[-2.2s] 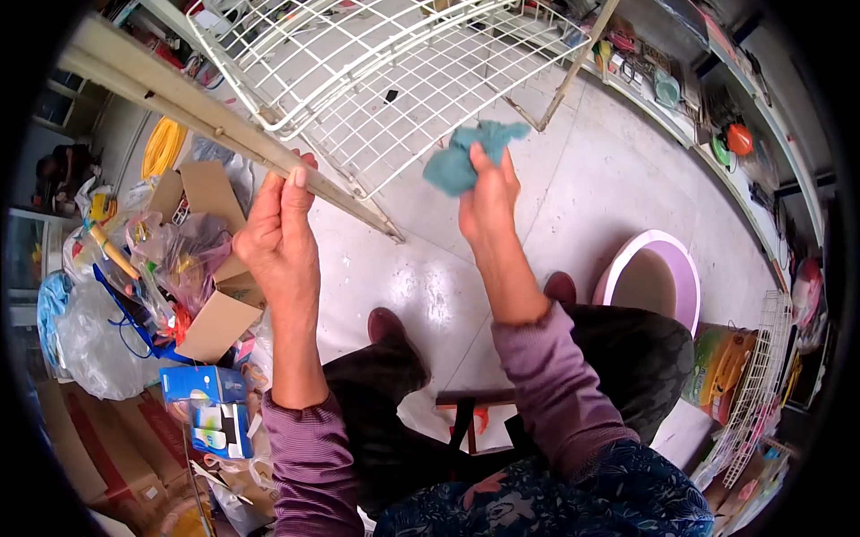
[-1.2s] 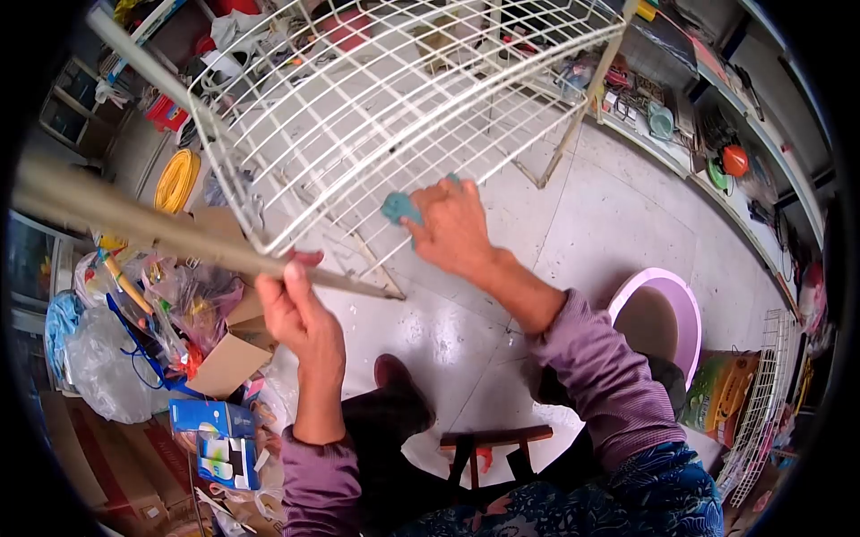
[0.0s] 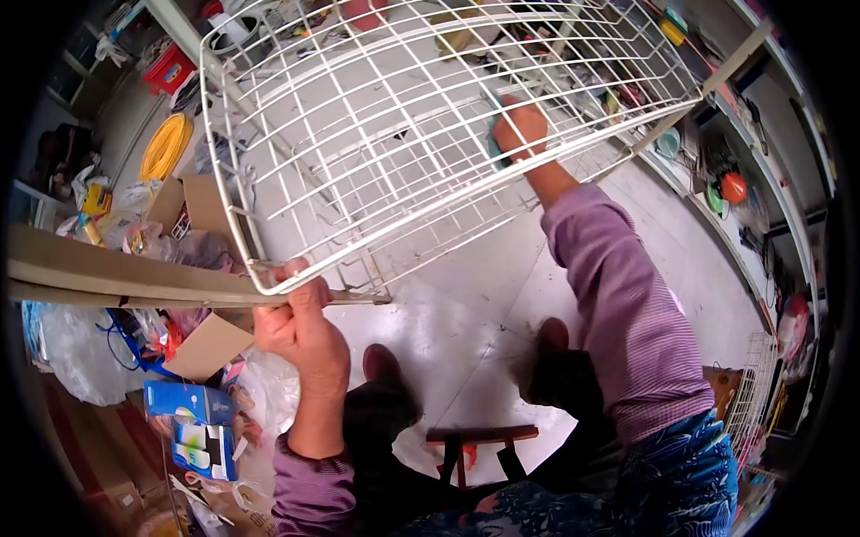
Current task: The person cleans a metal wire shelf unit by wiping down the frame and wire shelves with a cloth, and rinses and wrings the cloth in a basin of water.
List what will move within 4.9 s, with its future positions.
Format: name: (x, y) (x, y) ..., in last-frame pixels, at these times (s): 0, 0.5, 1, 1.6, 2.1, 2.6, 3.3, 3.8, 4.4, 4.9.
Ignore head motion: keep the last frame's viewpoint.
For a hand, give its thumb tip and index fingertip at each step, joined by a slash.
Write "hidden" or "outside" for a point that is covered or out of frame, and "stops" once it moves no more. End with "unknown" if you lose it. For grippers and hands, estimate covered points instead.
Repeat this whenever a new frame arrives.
teal cleaning cloth: (500, 137) (458, 126) (467, 149) (505, 96) (323, 218) (355, 246) outside (401, 90) (323, 68) (246, 95)
left hand: (291, 270)/(298, 280) (293, 269)/(302, 277) (295, 271)/(299, 277) (294, 265)/(302, 283) (290, 272)/(290, 259) (304, 272)/(296, 257) (312, 264)/(305, 254) (306, 261)/(302, 253) stops
right hand: (499, 119)/(504, 108) (473, 133)/(457, 125) (450, 180)/(432, 164) (537, 116)/(522, 91) (354, 265)/(330, 229) (400, 289)/(362, 254) unknown

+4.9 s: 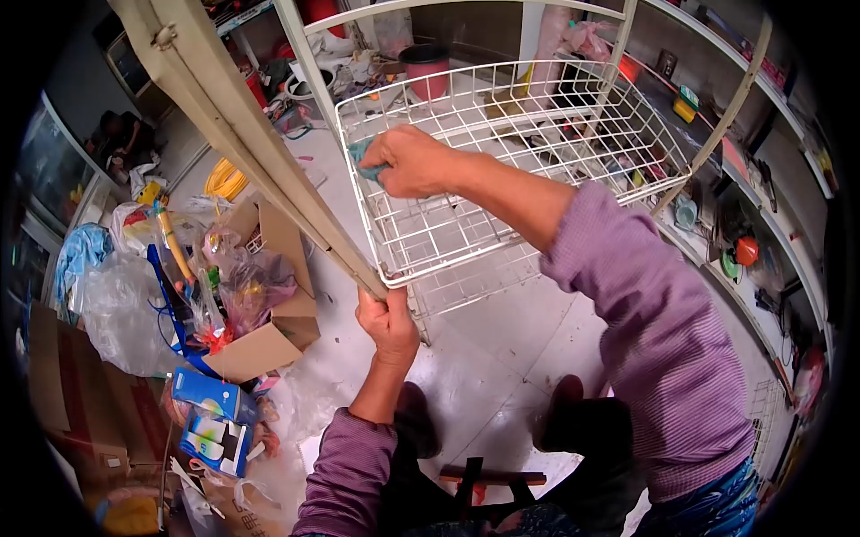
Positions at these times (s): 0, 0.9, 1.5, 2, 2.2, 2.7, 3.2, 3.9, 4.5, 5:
teal cleaning cloth: (367, 157) (382, 242) (345, 112) (375, 95) (446, 93) (597, 93) (597, 96) (656, 80) (648, 121) (672, 130)
left hand: (393, 279)/(392, 277) (394, 286)/(394, 289) (402, 282)/(398, 279) (399, 281)/(400, 283) (397, 282)/(398, 284) (393, 282)/(396, 291) (394, 283)/(395, 284) (392, 287)/(393, 296) (410, 277)/(403, 278) (396, 271)/(398, 276)
right hand: (388, 176)/(368, 169) (409, 239)/(380, 247) (375, 109)/(353, 101) (392, 93)/(376, 79) (477, 79)/(470, 69) (599, 117)/(596, 105) (623, 121)/(612, 106) (680, 77)/(668, 55) (667, 150)/(658, 115) (703, 147)/(689, 110)

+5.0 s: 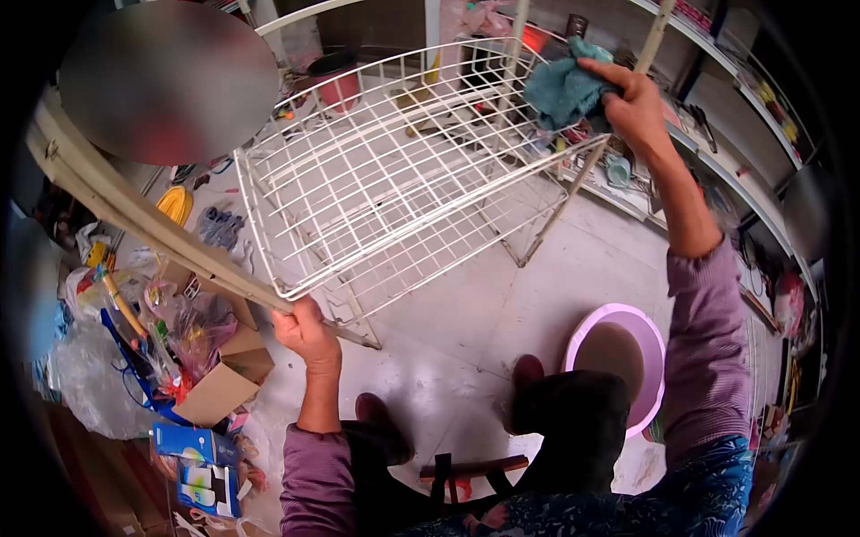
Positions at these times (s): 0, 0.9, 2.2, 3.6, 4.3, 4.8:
teal cleaning cloth: (567, 89) (622, 248) (605, 397) (666, 387) (667, 384) (652, 377)
left hand: (297, 295)/(301, 300) (402, 364)/(372, 351) (653, 345)/(647, 339) (656, 361)/(658, 370) (682, 380)/(676, 380) (657, 400)/(650, 395)
right hand: (606, 99)/(583, 63) (649, 250)/(642, 231) (609, 401)/(608, 393) (688, 386)/(689, 373) (678, 360)/(676, 351) (647, 368)/(644, 366)

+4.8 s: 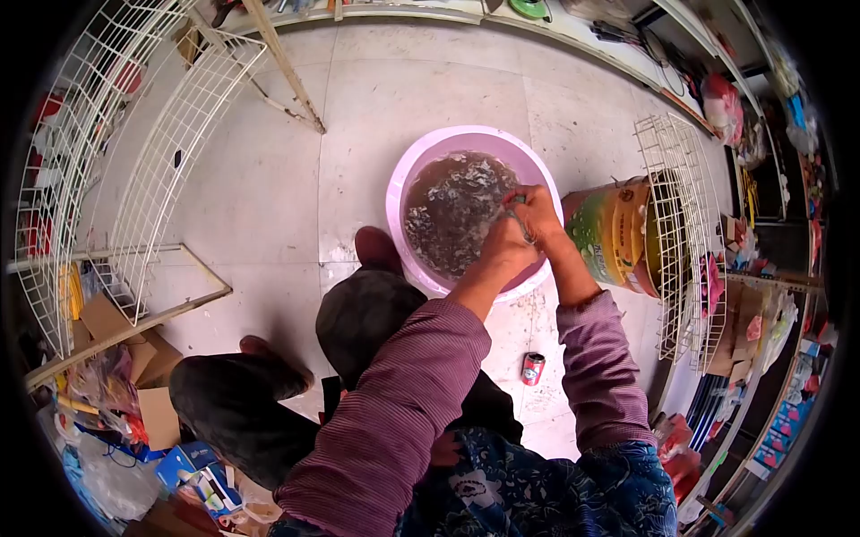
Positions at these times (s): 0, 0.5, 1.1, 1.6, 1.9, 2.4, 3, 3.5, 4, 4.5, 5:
teal cleaning cloth: (519, 217) (537, 207) (568, 236) (547, 228) (532, 215) (516, 208) (460, 113) (170, 205) (161, 242) (139, 228) (211, 126)
left hand: (534, 251)/(522, 245) (555, 231)/(552, 229) (584, 244)/(582, 235) (554, 254)/(539, 234) (538, 247)/(515, 229) (524, 238)/(508, 232) (475, 160)/(429, 117) (134, 232)/(158, 212) (126, 247)/(142, 227) (113, 243)/(126, 219) (120, 241)/(127, 229)
right hand: (508, 206)/(505, 203) (600, 167)/(539, 158) (573, 193)/(564, 185) (541, 180)/(533, 189) (525, 184)/(519, 195) (514, 191)/(512, 195) (462, 120)/(451, 110) (191, 160)/(187, 174) (145, 212)/(153, 212) (149, 183)/(164, 167) (207, 117)/(206, 107)

